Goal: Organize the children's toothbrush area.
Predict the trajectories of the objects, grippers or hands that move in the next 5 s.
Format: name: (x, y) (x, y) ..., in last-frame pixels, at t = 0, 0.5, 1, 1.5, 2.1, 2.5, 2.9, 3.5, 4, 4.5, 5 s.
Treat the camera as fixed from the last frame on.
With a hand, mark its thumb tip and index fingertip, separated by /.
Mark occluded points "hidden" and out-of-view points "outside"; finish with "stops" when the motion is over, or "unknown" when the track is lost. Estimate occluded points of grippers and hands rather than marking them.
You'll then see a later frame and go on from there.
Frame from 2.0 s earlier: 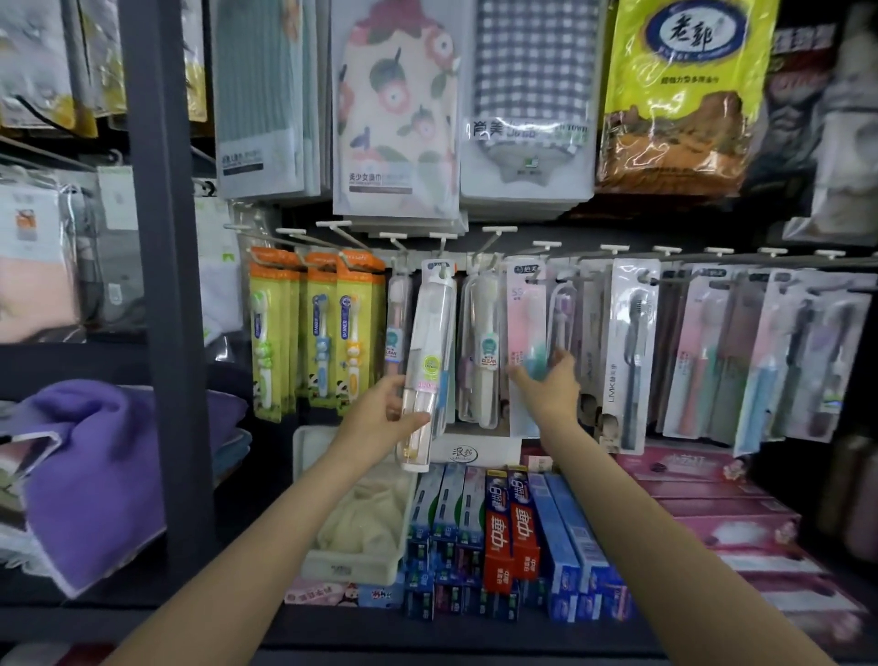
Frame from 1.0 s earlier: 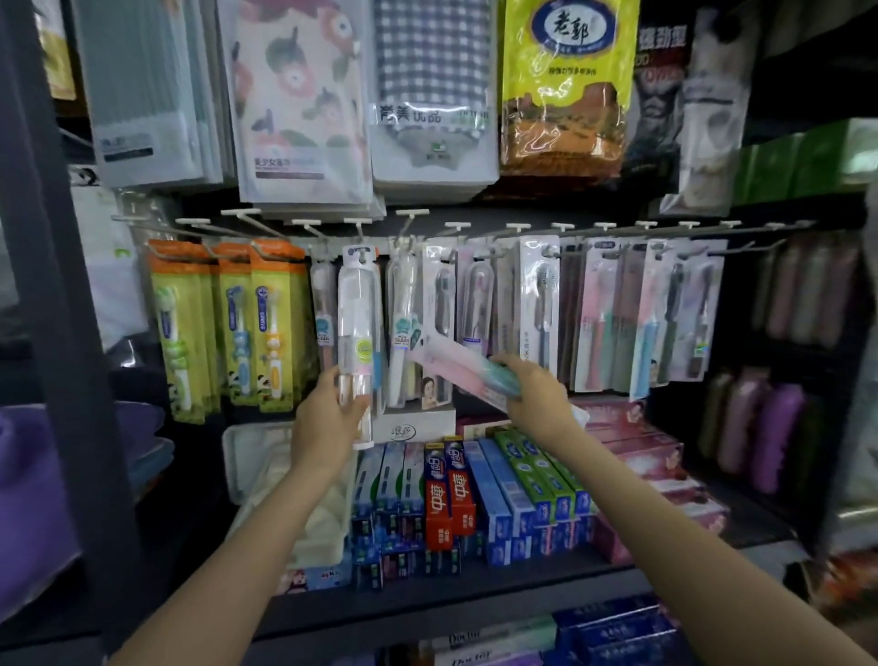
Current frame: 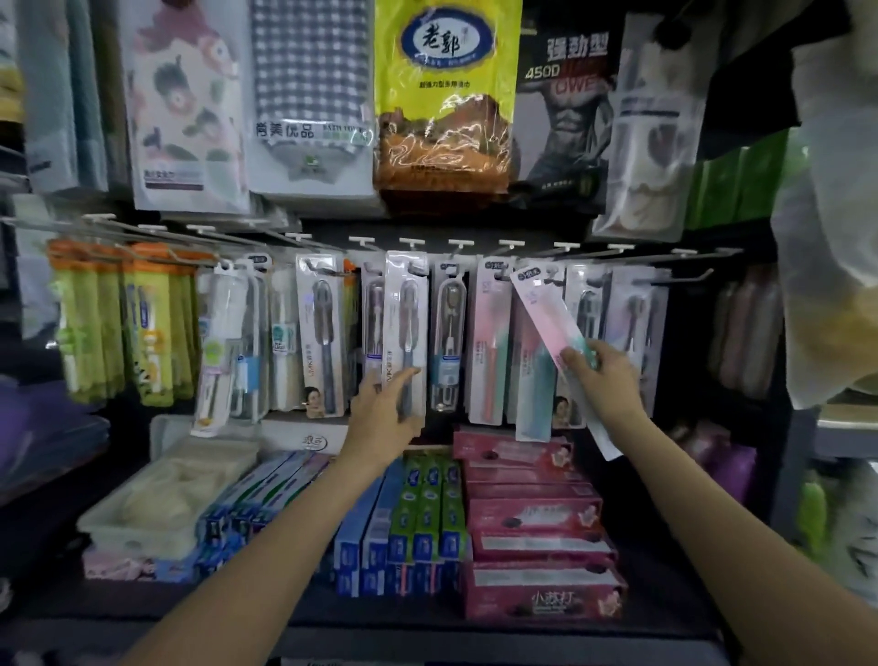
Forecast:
pink and teal toothbrush pack: (564, 354) (555, 352) (544, 348) stops
white pack with gray toothbrush: (406, 336) (412, 339) (389, 332) (370, 329) (367, 332) (345, 330) (329, 337) stops
clear toothbrush case with blue label: (449, 338) (449, 338) (449, 328) (450, 336) (469, 341) (450, 344) (437, 311) stops
white pack with gray toothbrush: (321, 335) (321, 335) (321, 335) (321, 335) (321, 335) (321, 335) (321, 335) (328, 344) (339, 306) (431, 333) (425, 347)
beige pack with brown toothbrush: hidden hidden hidden hidden hidden hidden hidden hidden (317, 325) (322, 314) (332, 339)
left hand: (412, 413)/(417, 362) (413, 407)/(428, 368) (361, 395)/(392, 374) (355, 392)/(384, 372) (362, 397)/(398, 374) (326, 433)/(360, 380) (268, 413)/(296, 368) (266, 394)/(280, 355) (322, 374)/(312, 343) (339, 351)/(321, 337) (326, 353)/(331, 350)
right hand: (568, 344)/(581, 338) (562, 384)/(581, 372) (443, 369)/(462, 351) (437, 367)/(457, 353) (458, 370)/(479, 356) (444, 388)/(470, 361) (330, 358)/(344, 334) (325, 359)/(344, 325) (361, 321)/(354, 282) (434, 347)/(442, 311) (423, 354)/(439, 336)

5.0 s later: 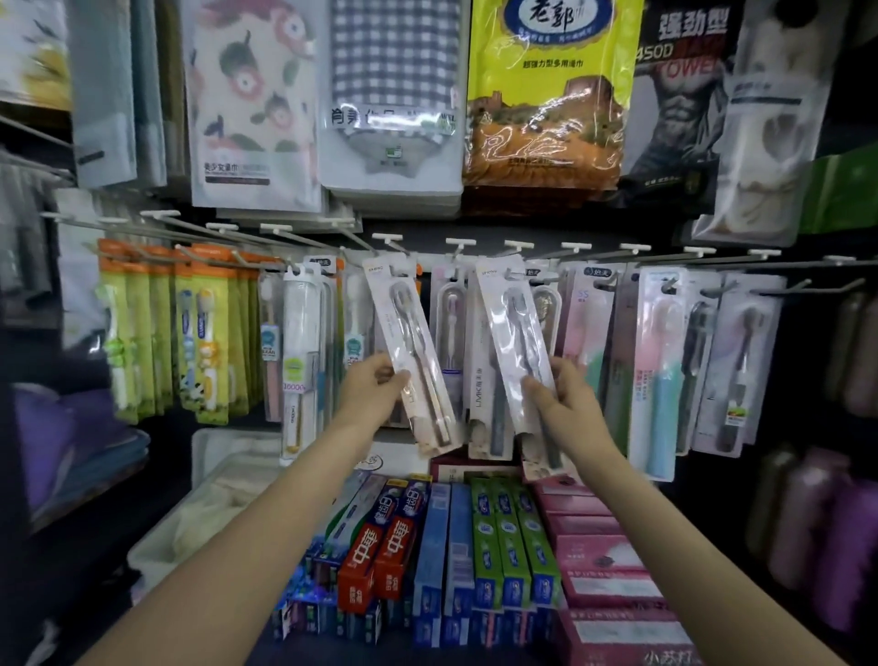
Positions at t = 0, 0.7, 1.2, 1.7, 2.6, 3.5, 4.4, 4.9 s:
white pack with gray toothbrush: (523, 365) (508, 365) (502, 364) (509, 272) (516, 365) (488, 389) stops
beige pack with brown toothbrush: (413, 354) (392, 369) (388, 411) (523, 407) (621, 376) (573, 345) stops
white pack with gray toothbrush: hidden hidden hidden (401, 348) (401, 348) (398, 340) (417, 361) (505, 360)
white toothbrush tube with teal label: (357, 343) (357, 343) (357, 343) (357, 343) (357, 343) (340, 342) (308, 344) (319, 348)
left hand: (405, 370)/(410, 367) (380, 368)/(392, 362) (374, 433)/(384, 428) (508, 411)/(514, 421) (502, 383)/(510, 366) (349, 399)/(366, 357) (323, 404)/(343, 359) (350, 407)/(364, 362)
right hand: (523, 374)/(534, 352) (502, 395)/(525, 361) (493, 405)/(518, 379) (523, 355)/(538, 339) (621, 326)/(628, 314) (393, 363)/(413, 350) (435, 372)/(425, 343) (512, 356)/(533, 364)

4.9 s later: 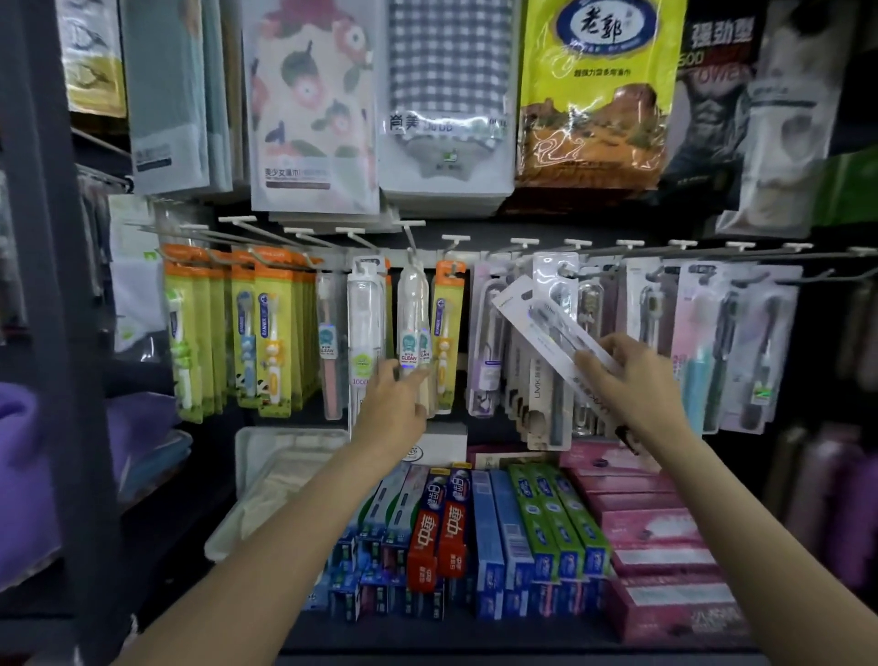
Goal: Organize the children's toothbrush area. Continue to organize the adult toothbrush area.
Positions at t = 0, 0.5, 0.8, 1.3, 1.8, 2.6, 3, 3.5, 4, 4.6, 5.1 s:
white pack with gray toothbrush: (565, 350) (590, 351) (577, 358) (565, 356) stops
yellow children's toothbrush pack: (446, 336) (446, 336) (446, 336) (446, 330) (455, 336) (384, 345) (278, 314) (245, 331) (260, 334) stops
yellow children's toothbrush pack: hidden hidden hidden hidden (376, 309) (376, 309) (376, 309) (376, 309) (434, 330) (450, 332) (430, 378)
white toothbrush case with green label: (365, 350) (365, 350) (365, 350) (365, 350) (347, 345) (358, 358) (355, 353) (355, 353) (355, 353) (342, 353) (326, 339)
white toothbrush tube with teal label: (410, 343) (414, 343) (413, 343) (388, 343) (379, 337) (395, 343) stops
left hand: (416, 399)/(424, 356) (421, 401)/(429, 359) (417, 402)/(427, 357) (373, 425)/(387, 381) (355, 418)/(379, 375) (347, 411)/(366, 372) (169, 456)/(191, 423) (239, 419)/(264, 387) (422, 378)/(392, 335) (404, 379)/(389, 358) (373, 395)/(378, 355)
right hand: (575, 346)/(591, 352) (593, 329)/(598, 337) (578, 358)/(600, 358) (437, 354)/(459, 344) (448, 353)/(470, 307) (398, 383)/(389, 315) (291, 329)/(277, 277) (394, 339)/(391, 322) (438, 349)/(462, 338) (477, 350)/(470, 326) (438, 411)/(432, 385)

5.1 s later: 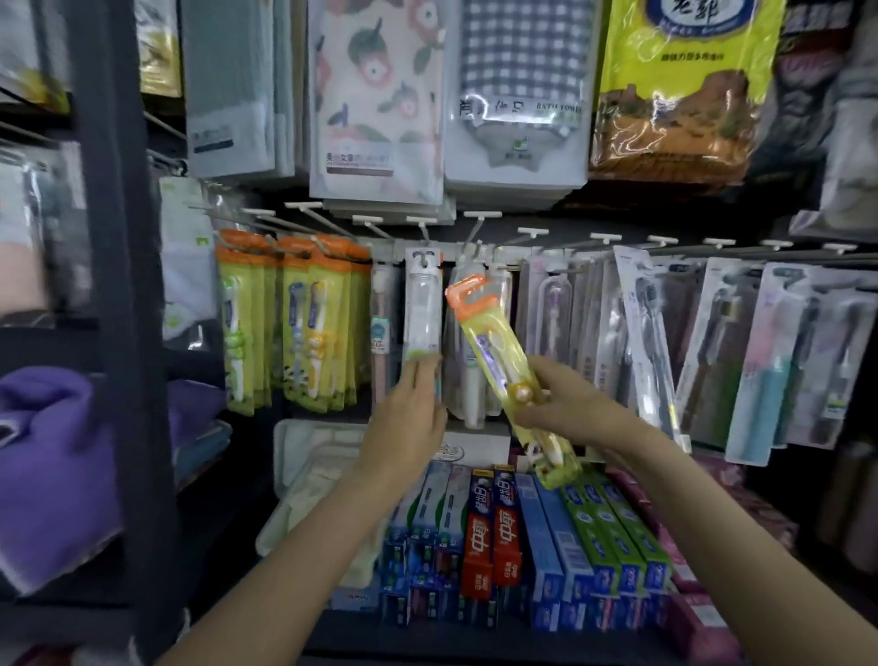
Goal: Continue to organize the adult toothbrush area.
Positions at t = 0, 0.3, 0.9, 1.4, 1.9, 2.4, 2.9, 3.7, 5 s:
yellow children's toothbrush pack: (512, 380) (353, 356) (345, 333) (326, 325) stops
white toothbrush case with green label: (421, 336) (377, 332) (377, 332) (377, 332) (431, 337) (423, 331) (424, 345) (541, 356) (535, 343)
white toothbrush tube with teal label: (471, 364) (471, 364) (471, 364) (471, 364) (471, 364) (471, 364) (481, 339) (470, 342) (470, 342)
left hand: (437, 394)/(441, 352) (295, 406)/(299, 362) (226, 426)/(230, 383) (384, 392)/(384, 355) (408, 386)/(423, 327) (403, 390)/(426, 327) (433, 395)/(399, 312) (401, 406)/(393, 373) (424, 411)/(429, 363)
right hand: (509, 414)/(502, 386) (381, 377)/(373, 344) (350, 355)/(353, 331) (515, 379)/(510, 372) (488, 362)/(507, 354) (495, 327)/(509, 318) (481, 339)/(498, 324) (490, 349)/(503, 307) (512, 327)/(525, 302)

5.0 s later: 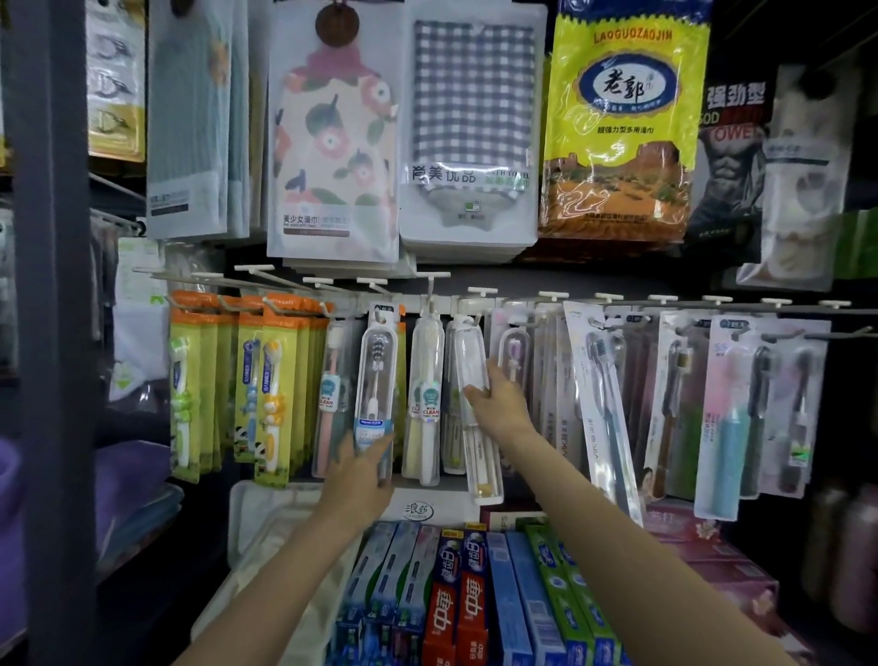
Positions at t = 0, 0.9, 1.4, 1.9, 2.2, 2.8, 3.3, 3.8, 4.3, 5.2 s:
white toothbrush case with green label: (476, 409) (406, 400) stops
white toothbrush tube with teal label: (429, 400) (477, 378) (382, 390) (357, 388) (338, 403) (323, 395) (322, 392) (332, 400) (320, 404) (320, 404)
cream toothbrush tube with teal label: hidden (333, 391) (333, 391) (333, 391) (333, 391) (333, 391) (404, 396) (413, 402) (333, 390) (327, 407)
cream toothbrush tube with barcode label: hidden hidden hidden hidden hidden hidden (372, 396) (372, 396) (372, 396) (395, 399)
left hand: (384, 471)/(390, 420) (362, 480)/(391, 447) (294, 473)/(317, 435) (286, 466)/(307, 431) (331, 403)/(334, 385) (327, 404)/(305, 364) (322, 407)/(305, 366) (331, 421)/(315, 377) (247, 457)/(258, 398) (294, 484)/(305, 437)
right hand: (471, 382)/(485, 355) (477, 401)/(483, 373) (382, 417)/(383, 374) (357, 411)/(364, 376) (337, 456)/(344, 383) (448, 452)/(463, 439) (433, 418)/(441, 404) (456, 427)/(451, 391) (362, 410)/(371, 359) (422, 433)/(432, 422)

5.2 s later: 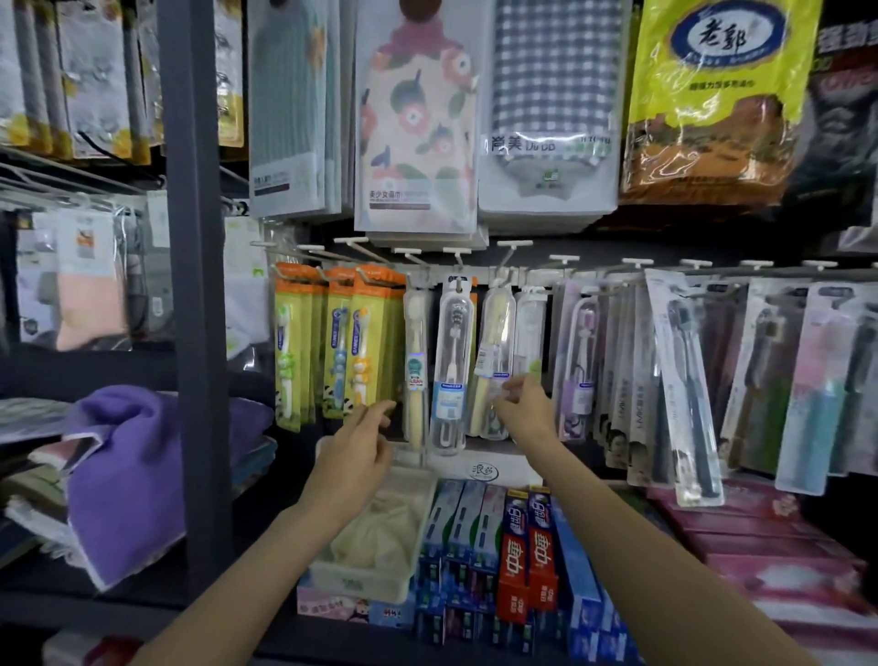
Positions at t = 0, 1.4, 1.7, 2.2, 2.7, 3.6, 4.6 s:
white toothbrush case with green label: (530, 343) (530, 343) (530, 343) (530, 343) (530, 343) (530, 343) (537, 359)
cream toothbrush tube with teal label: (416, 368) (416, 368) (416, 368) (414, 341) (392, 365) hidden hidden
cream toothbrush tube with barcode label: (487, 357) (539, 360) (506, 347) (462, 364) (452, 346) (413, 337) (406, 365)
left hand: (386, 435)/(394, 394) (440, 421)/(452, 374) (389, 431)/(399, 387) (427, 388)/(422, 337) (369, 408)/(368, 363) (430, 342)/(395, 306) (451, 413)/(494, 359)
right hand: (495, 396)/(504, 386) (532, 368)/(528, 358) (495, 359)/(493, 344) (461, 365)/(463, 315) (463, 355)/(442, 309) (515, 381)/(512, 370) (532, 363)/(538, 336)

